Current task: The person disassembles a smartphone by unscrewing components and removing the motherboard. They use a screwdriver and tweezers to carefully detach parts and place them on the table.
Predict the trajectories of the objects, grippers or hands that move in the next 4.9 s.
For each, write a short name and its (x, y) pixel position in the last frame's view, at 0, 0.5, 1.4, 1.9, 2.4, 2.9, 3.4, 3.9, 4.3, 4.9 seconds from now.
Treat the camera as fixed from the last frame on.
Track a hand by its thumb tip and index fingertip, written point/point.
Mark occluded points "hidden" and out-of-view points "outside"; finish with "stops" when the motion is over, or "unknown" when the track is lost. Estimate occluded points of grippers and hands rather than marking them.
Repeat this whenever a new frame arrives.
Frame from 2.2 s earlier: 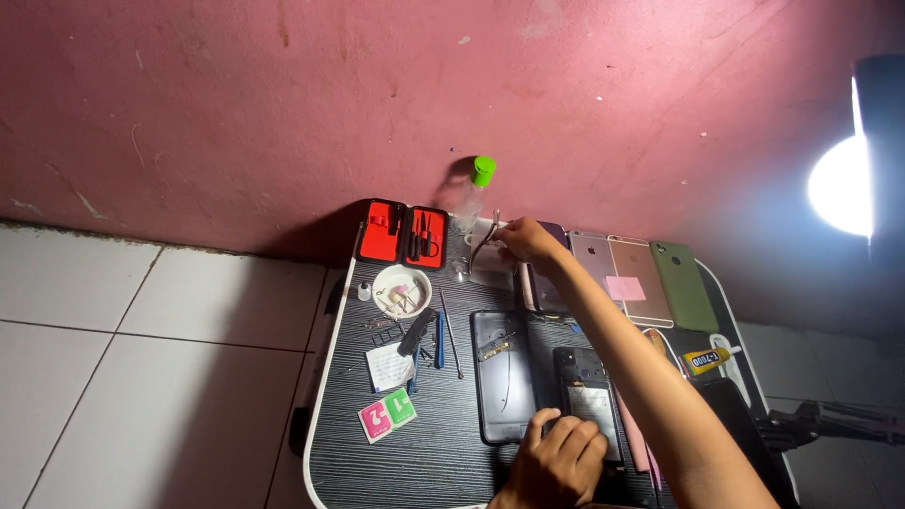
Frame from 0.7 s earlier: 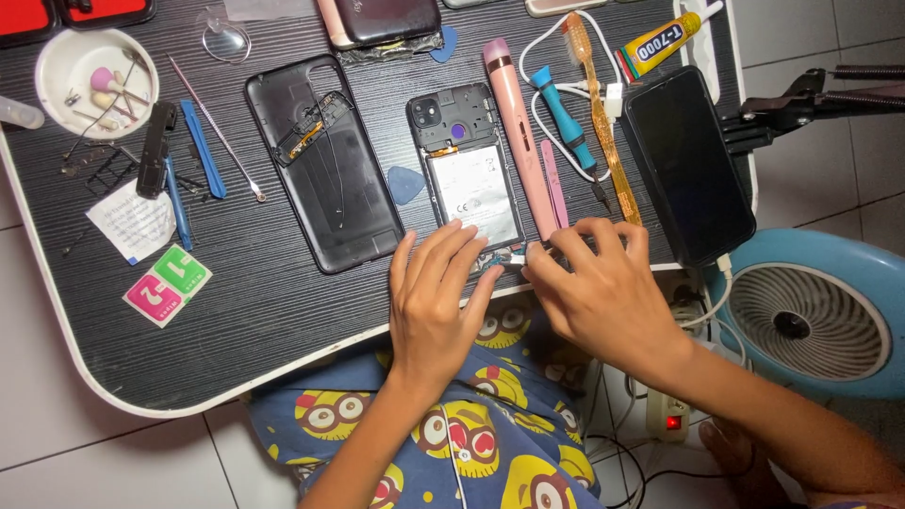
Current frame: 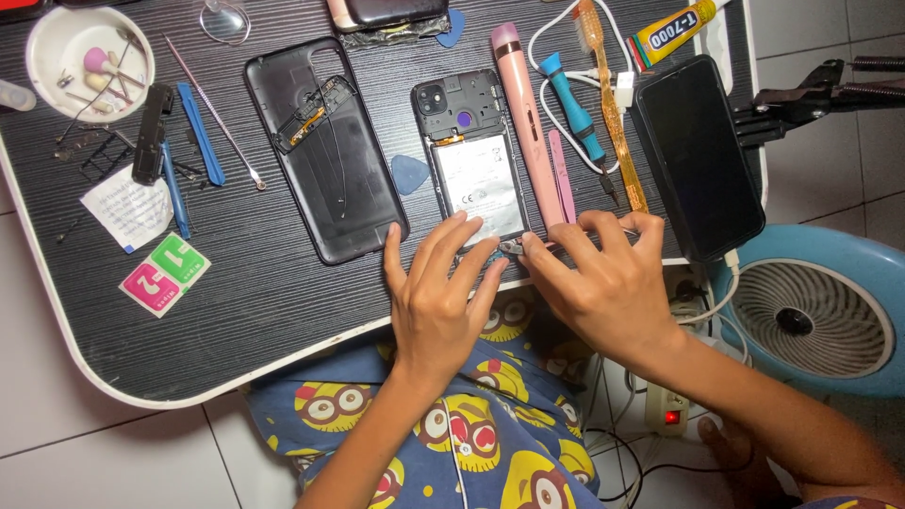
metal cuticle nippers: (520, 247) (522, 247) (521, 247) (519, 248) (497, 230) (411, 206) (416, 209) (592, 154) (582, 15) (528, 39)
left hand: (499, 258)/(496, 245) (496, 259)/(493, 248) (495, 259)/(492, 248) (496, 260)/(491, 249) (447, 298)/(444, 298) (343, 243)/(338, 229) (338, 215)/(338, 223) (360, 223)/(350, 236) (409, 263)/(405, 257) (416, 272)/(419, 262)
right hand: (531, 253)/(533, 240) (538, 246)/(532, 241) (529, 248)/(530, 243) (529, 247)/(528, 247) (467, 236)/(475, 226) (391, 225)/(390, 213) (400, 217)/(396, 212) (594, 177)/(596, 151) (592, 26)/outside (546, 50)/(525, 20)

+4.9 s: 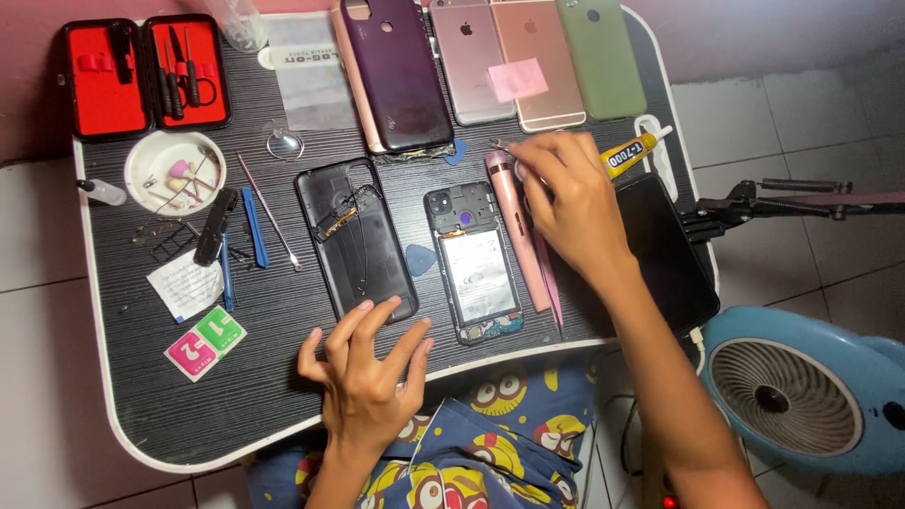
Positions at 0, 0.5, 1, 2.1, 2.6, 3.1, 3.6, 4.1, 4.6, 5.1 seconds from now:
blue screwdriver: (550, 213) (550, 213) (545, 206) (535, 172) (518, 172) (502, 181) (489, 182) (481, 174) (500, 187) (496, 181)
opened smartphone with exposed battery: (474, 262) (474, 265) (460, 293) (461, 284) stops
left hand: (423, 336)/(427, 326) (415, 334)/(420, 319) (479, 334)/(478, 310) (510, 292)/(466, 253) (508, 291)/(467, 253) stops
right hand: (528, 165)/(512, 145) (451, 315)/(478, 271) (546, 227)/(559, 198) (523, 194)/(587, 153) (510, 192)/(571, 148) (498, 202)/(551, 165) (494, 207)/(532, 169) (463, 215)/(514, 146) (513, 202)/(517, 179) (470, 219)/(519, 160)

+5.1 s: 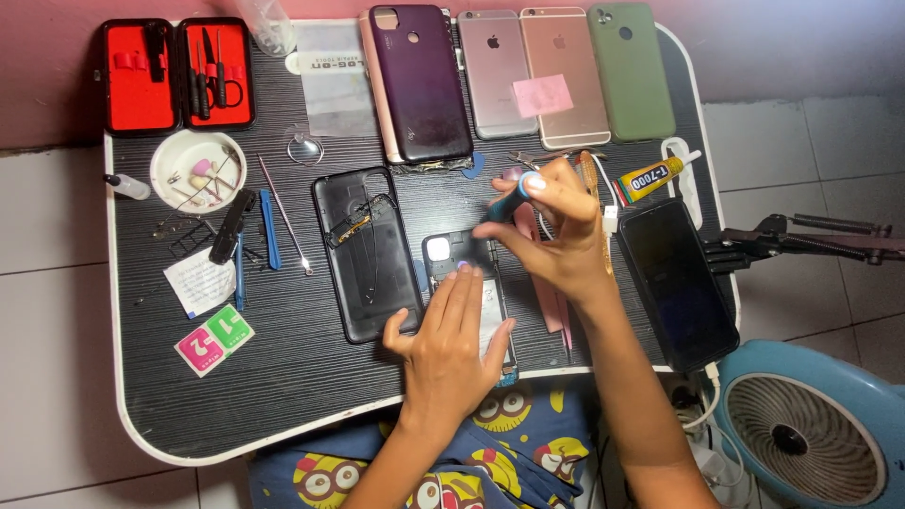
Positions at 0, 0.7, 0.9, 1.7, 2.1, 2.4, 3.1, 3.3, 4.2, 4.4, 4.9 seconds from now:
blue screwdriver: (508, 204) (514, 177) (514, 174) (564, 147) (559, 142) (565, 138) (586, 133) (583, 134) (580, 135) (578, 134) (597, 132)
left hand: (510, 317)/(480, 273) (505, 308)/(479, 269) (495, 297)/(476, 267) (376, 259)/(381, 253) (356, 269)/(364, 256) (449, 277)/(441, 241) (462, 267)/(457, 221) (458, 266)/(459, 227) (441, 268)/(442, 224) (444, 267)/(439, 222) (449, 273)/(440, 201)
right hand: (480, 237)/(534, 184) (492, 205)/(545, 137) (490, 201)/(547, 130) (530, 164)/(622, 100) (523, 160)/(613, 96) (530, 151)/(622, 91) (544, 143)/(648, 88) (540, 144)/(645, 89) (538, 147)/(637, 90) (537, 149)/(636, 90) (561, 141)/(669, 92)

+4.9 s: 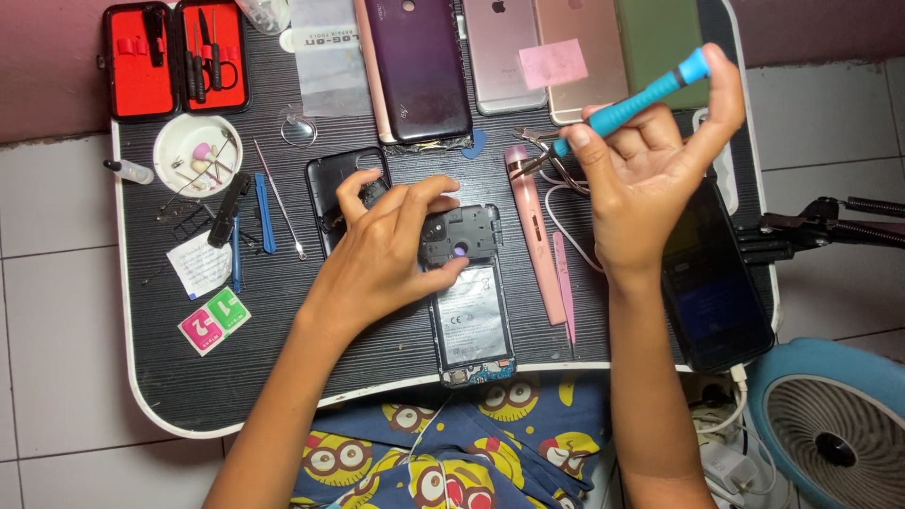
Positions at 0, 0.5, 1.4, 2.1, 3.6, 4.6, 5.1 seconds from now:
blue screwdriver: (622, 110) (634, 108) (630, 110) (503, 193) (411, 217) (428, 203) (443, 189)
black plastic motherboard cover: (460, 236) (279, 164) (312, 180) stops
left hand: (462, 263)/(451, 189) (309, 188)/(241, 113) (411, 313)/(407, 313) (473, 344)/(458, 300) (486, 349)/(445, 296) (478, 342)/(443, 290) (476, 337)/(440, 286)
right hand: (582, 121)/(708, 60) (594, 116)/(723, 59) (591, 113)/(720, 61) (474, 208)/(536, 172) (411, 245)/(417, 203) (435, 243)/(464, 181) (442, 209)/(464, 163)

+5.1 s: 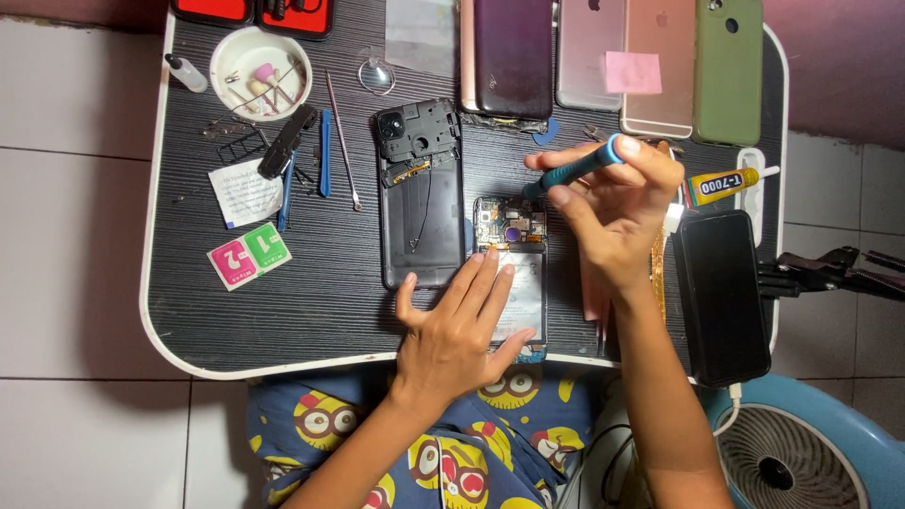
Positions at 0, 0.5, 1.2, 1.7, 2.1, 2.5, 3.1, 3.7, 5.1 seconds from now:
blue screwdriver: (571, 171) (572, 176) (566, 164) (580, 171) (608, 163) (722, 135) (700, 136) (728, 183) (713, 171)
left hand: (532, 326)/(506, 269) (530, 272)/(493, 238) (479, 226)/(490, 212) (491, 226)/(494, 209) (481, 223)/(478, 224) (395, 242)/(400, 246) (400, 236)/(403, 241) (430, 285)/(425, 290) (442, 278)/(441, 275)
right hand: (551, 192)/(618, 149) (521, 194)/(629, 155) (507, 205)/(614, 147) (551, 192)/(640, 150) (576, 183)/(684, 138) (692, 144)/(832, 108) (671, 145)/(800, 105) (688, 183)/(836, 155) (677, 178)/(819, 140)

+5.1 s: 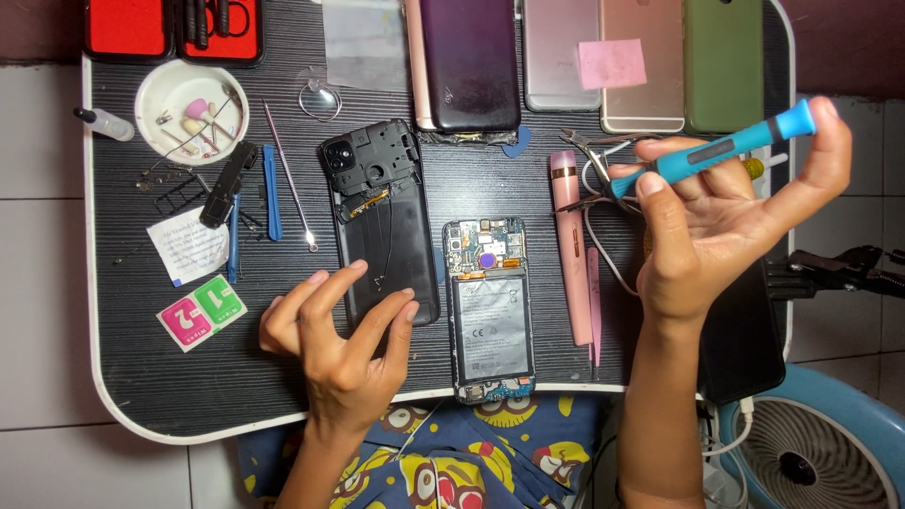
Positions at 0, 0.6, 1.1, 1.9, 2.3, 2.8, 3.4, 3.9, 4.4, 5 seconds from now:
blue screwdriver: (700, 157) (631, 139) (635, 138) (559, 164) stops
pink tweezers: (594, 305) (594, 305) (594, 305) (594, 305) (601, 322) (592, 407) (523, 259) (530, 255) (543, 271) (557, 274)
left hand: (407, 300)/(407, 296) (407, 301)/(400, 294) (395, 315)/(388, 302) (397, 312)/(396, 305) (403, 314)/(400, 298) (411, 314)/(407, 303) (461, 289)/(424, 271) (463, 290)/(423, 277) (460, 293)/(422, 277) (456, 293)/(442, 279)
right hand: (658, 169)/(818, 119) (608, 162)/(627, 119) (637, 164)/(637, 141) (582, 318)/(589, 288) (602, 352)/(601, 311) (588, 428)/(575, 405) (491, 254)/(530, 241) (499, 252)/(538, 238) (517, 260)/(547, 254) (530, 257)/(565, 259)

